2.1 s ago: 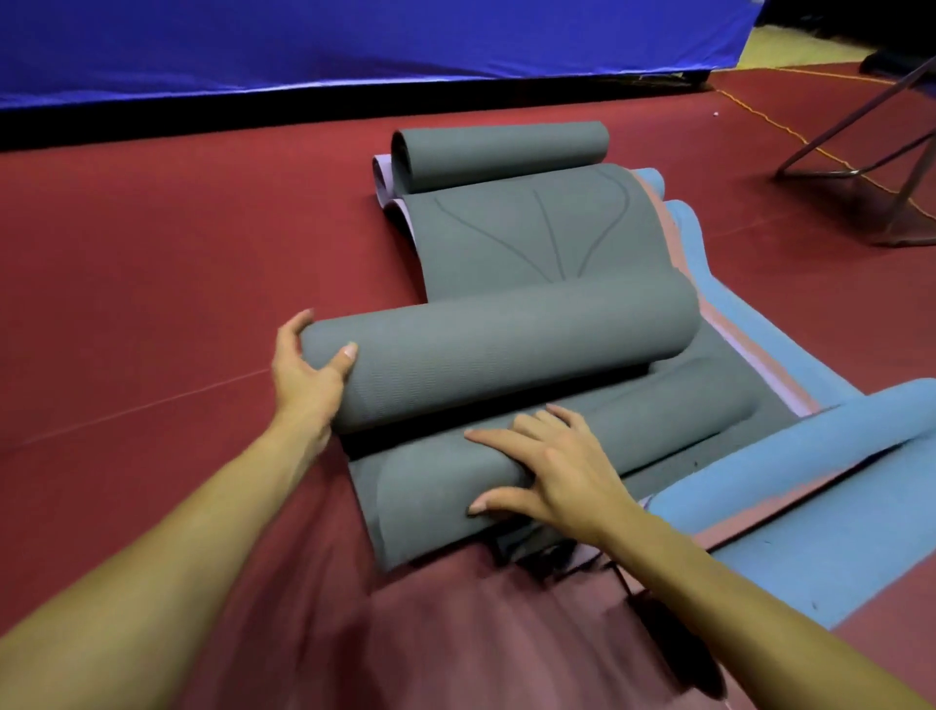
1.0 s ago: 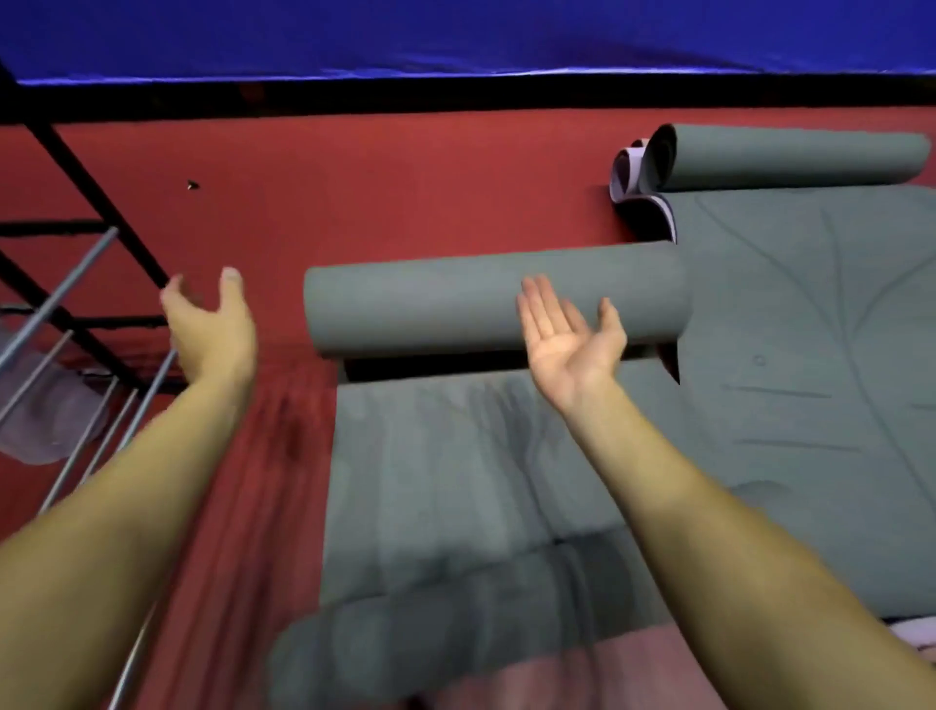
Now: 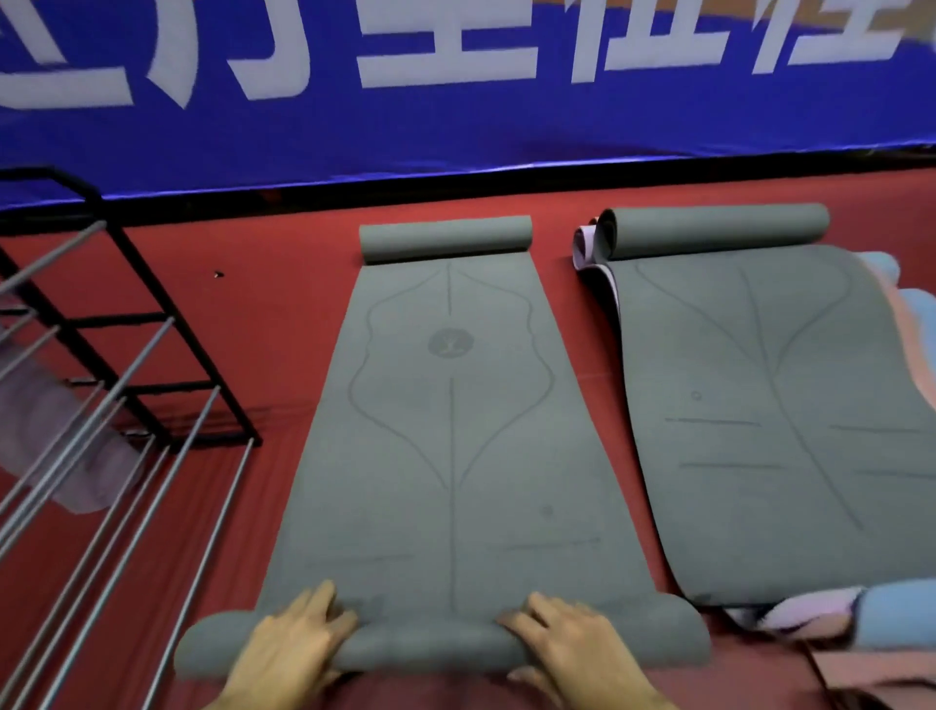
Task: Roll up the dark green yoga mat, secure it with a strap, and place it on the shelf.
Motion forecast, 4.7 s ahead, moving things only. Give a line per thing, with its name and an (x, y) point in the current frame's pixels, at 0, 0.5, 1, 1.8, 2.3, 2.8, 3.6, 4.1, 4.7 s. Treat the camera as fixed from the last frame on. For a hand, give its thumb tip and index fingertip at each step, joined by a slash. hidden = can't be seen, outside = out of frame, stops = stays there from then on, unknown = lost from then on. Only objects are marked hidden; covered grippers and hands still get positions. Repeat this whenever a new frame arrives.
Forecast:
dark green yoga mat: (450, 439) (440, 468) (440, 473) (443, 482) (441, 476) (444, 477) stops
left hand: outside/(349, 650) outside/(377, 666) outside/(351, 693) outside outside (365, 709)/(348, 699) outside/(341, 687) outside/(345, 709) outside/(351, 695)
right hand: (511, 702)/(503, 631) (525, 709)/(520, 658) outside/(542, 679) outside (540, 688)/(564, 695) (538, 685)/(558, 684) outside/(568, 688) (568, 706)/(579, 686) (560, 696)/(578, 669)

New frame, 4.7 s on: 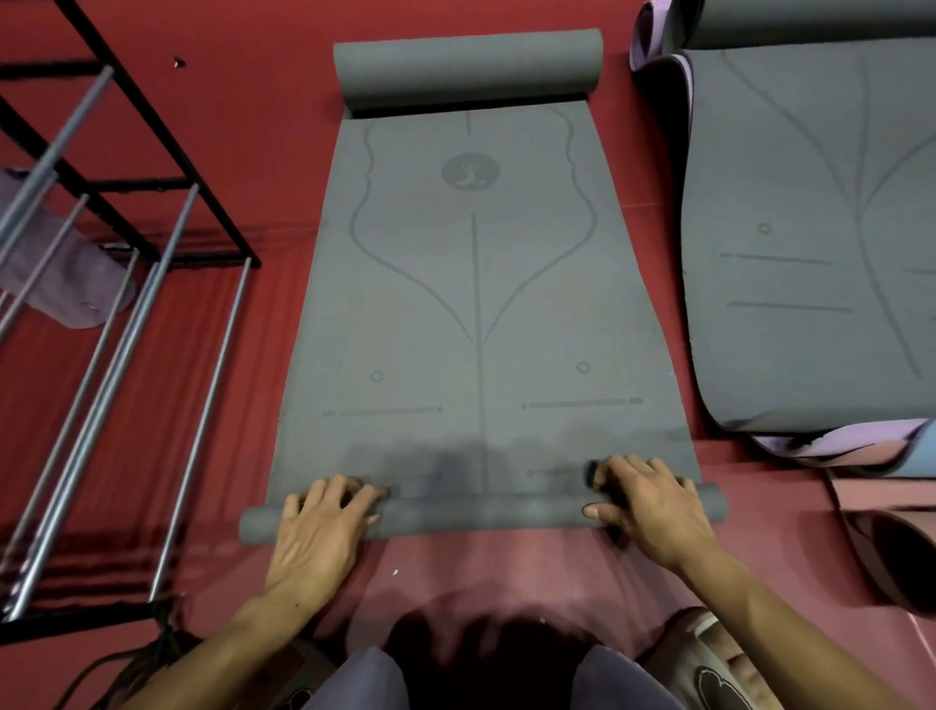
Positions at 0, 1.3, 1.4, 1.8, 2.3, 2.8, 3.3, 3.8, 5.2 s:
dark green yoga mat: (475, 293) (477, 288) (476, 288) (476, 287) (476, 282) (475, 274) (476, 270) (475, 264) (474, 293)
left hand: (373, 516)/(378, 496) (386, 500)/(372, 472) (384, 502)/(381, 479) (398, 517)/(383, 489) (393, 504)/(383, 480) (395, 498)/(383, 459) (383, 483)/(371, 456) (395, 482)/(374, 429) (374, 493)/(374, 465)
right hand: (582, 504)/(600, 484) (587, 498)/(599, 475) (587, 496)/(597, 478) (592, 493)/(612, 478) (593, 493)/(606, 467) (589, 474)/(600, 455) (589, 481)/(608, 440) (582, 494)/(599, 425) (605, 485)/(609, 460)

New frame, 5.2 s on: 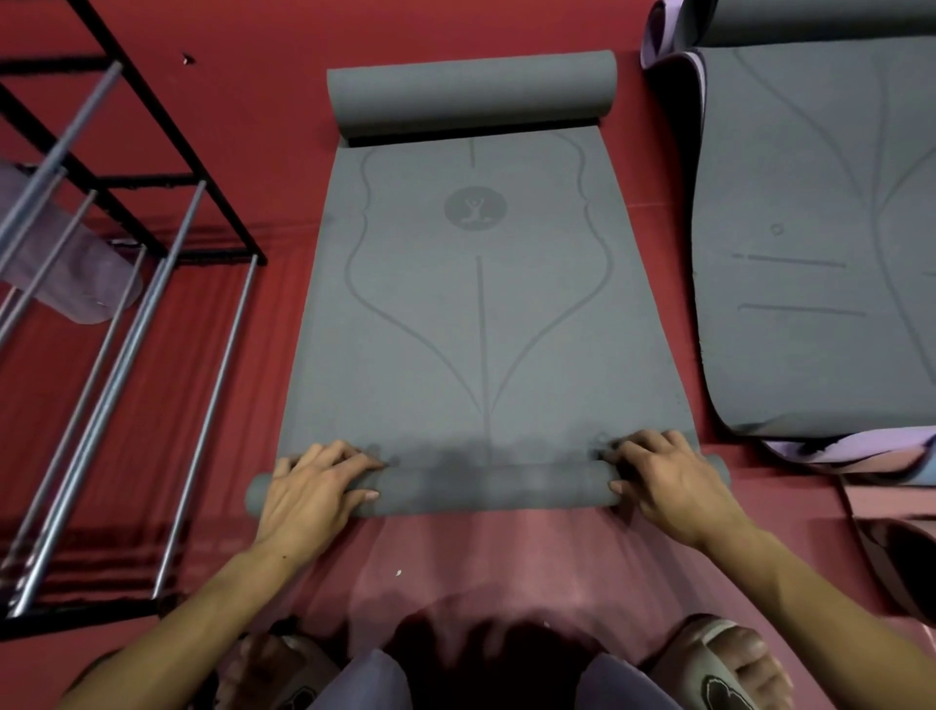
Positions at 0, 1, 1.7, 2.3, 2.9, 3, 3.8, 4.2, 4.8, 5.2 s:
dark green yoga mat: (481, 293) (481, 282) (481, 274) (480, 302) (480, 292) (480, 294) (480, 287) (480, 285) (479, 274) (479, 273)
left hand: (379, 493)/(379, 465) (378, 485)/(373, 452) (371, 469)/(347, 441) (364, 493)/(354, 459) (361, 466)/(352, 452) (361, 470)/(352, 453) (393, 458)/(359, 431) (390, 453)/(356, 436) (407, 452)/(371, 415) (385, 469)/(367, 406)
right hand: (612, 489)/(616, 463) (608, 470)/(614, 447) (619, 452)/(624, 422) (621, 491)/(609, 448) (618, 463)/(610, 426) (620, 463)/(615, 426) (606, 458)/(614, 422) (614, 456)/(619, 420) (605, 439)/(614, 400) (594, 454)/(613, 401)

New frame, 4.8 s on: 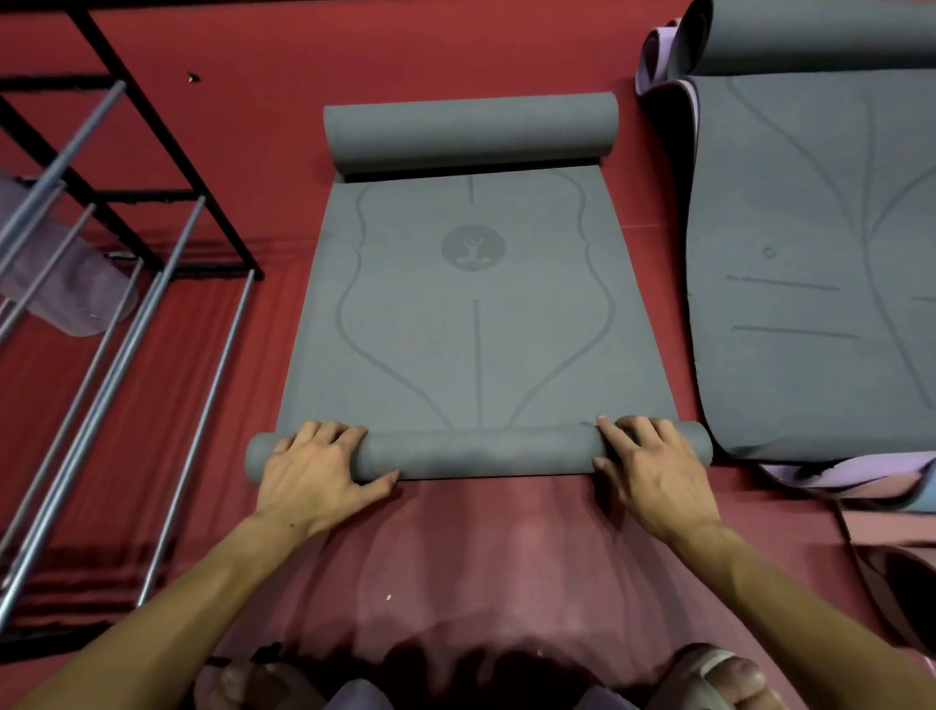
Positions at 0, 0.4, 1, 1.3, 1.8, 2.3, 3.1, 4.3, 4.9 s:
dark green yoga mat: (475, 293) (475, 291) (476, 290) (476, 312) (478, 325) (476, 315) (478, 303) (478, 295) (476, 337)
left hand: (399, 471)/(364, 433) (377, 488)/(360, 423) (363, 487)/(349, 439) (368, 502)/(365, 442) (367, 514)/(370, 447) (367, 470)/(370, 434) (387, 475)/(377, 416) (386, 456)/(370, 407) (373, 506)/(381, 445)
right hand: (600, 460)/(609, 420) (589, 475)/(608, 422) (612, 468)/(611, 426) (615, 493)/(607, 444) (615, 498)/(596, 447) (615, 462)/(614, 437) (605, 460)/(610, 431) (611, 461)/(604, 409) (607, 502)/(586, 454)

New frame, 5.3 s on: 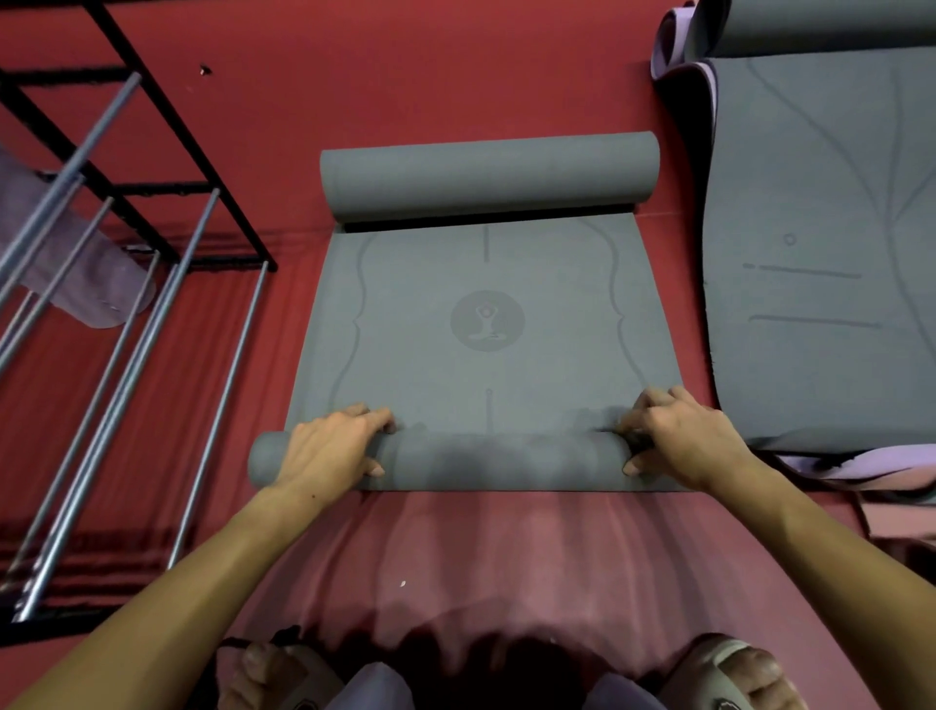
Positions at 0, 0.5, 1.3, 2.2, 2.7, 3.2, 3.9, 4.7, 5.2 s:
dark green yoga mat: (488, 318) (489, 311) (489, 302) (487, 298) (485, 353) (485, 347) (485, 340) (485, 329) (485, 322)
left hand: (386, 465)/(393, 417) (388, 440)/(394, 409) (412, 459)/(392, 407) (401, 457)/(387, 407) (397, 514)/(391, 455) (417, 487)/(406, 428) (410, 459)/(418, 426) (437, 457)/(417, 416) (434, 435)/(410, 402)
right hand: (622, 470)/(611, 429) (624, 436)/(609, 418) (600, 449)/(600, 413) (602, 453)/(599, 392) (614, 530)/(624, 471) (606, 505)/(598, 440) (587, 495)/(598, 446) (579, 470)/(602, 409) (568, 465)/(598, 398)

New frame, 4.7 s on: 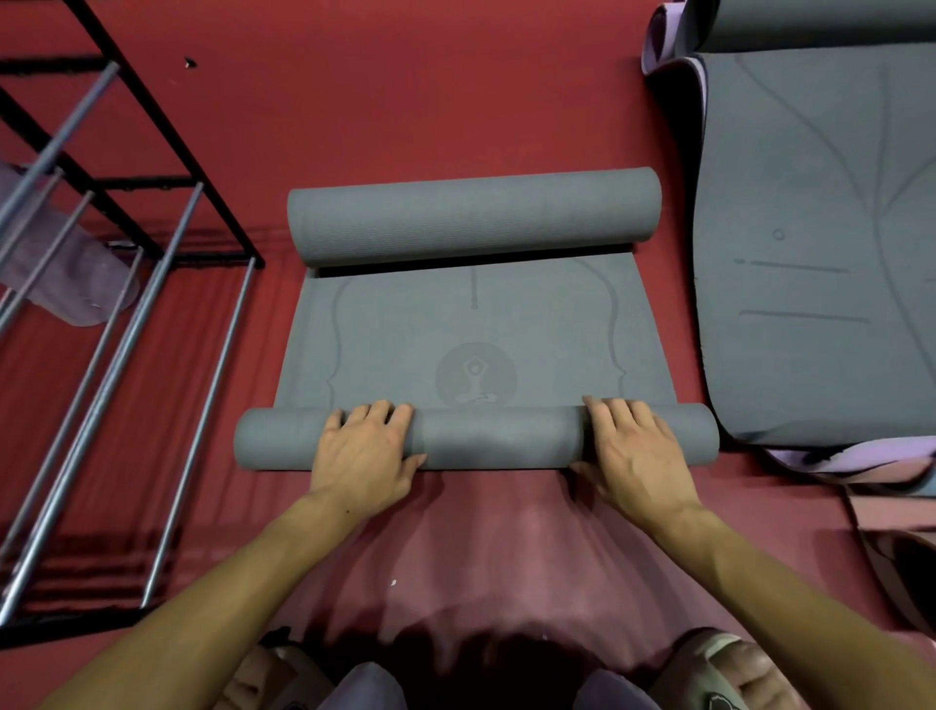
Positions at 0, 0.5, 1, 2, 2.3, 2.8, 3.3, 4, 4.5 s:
dark green yoga mat: (475, 325) (475, 318) (476, 312) (473, 366) (473, 360) (473, 353) (474, 346) (474, 337) (473, 332)
left hand: (427, 455)/(407, 413) (424, 432)/(400, 399) (415, 447)/(392, 392) (382, 496)/(406, 424) (385, 486)/(396, 406) (389, 450)/(393, 393) (383, 436)/(387, 401) (412, 462)/(382, 388) (390, 456)/(386, 375)
right hand: (571, 466)/(593, 404) (559, 461)/(589, 394) (555, 453)/(587, 381) (584, 493)/(582, 435) (588, 491)/(586, 426) (566, 478)/(576, 415) (566, 466)/(577, 417) (567, 454)/(581, 389) (566, 463)/(580, 380)

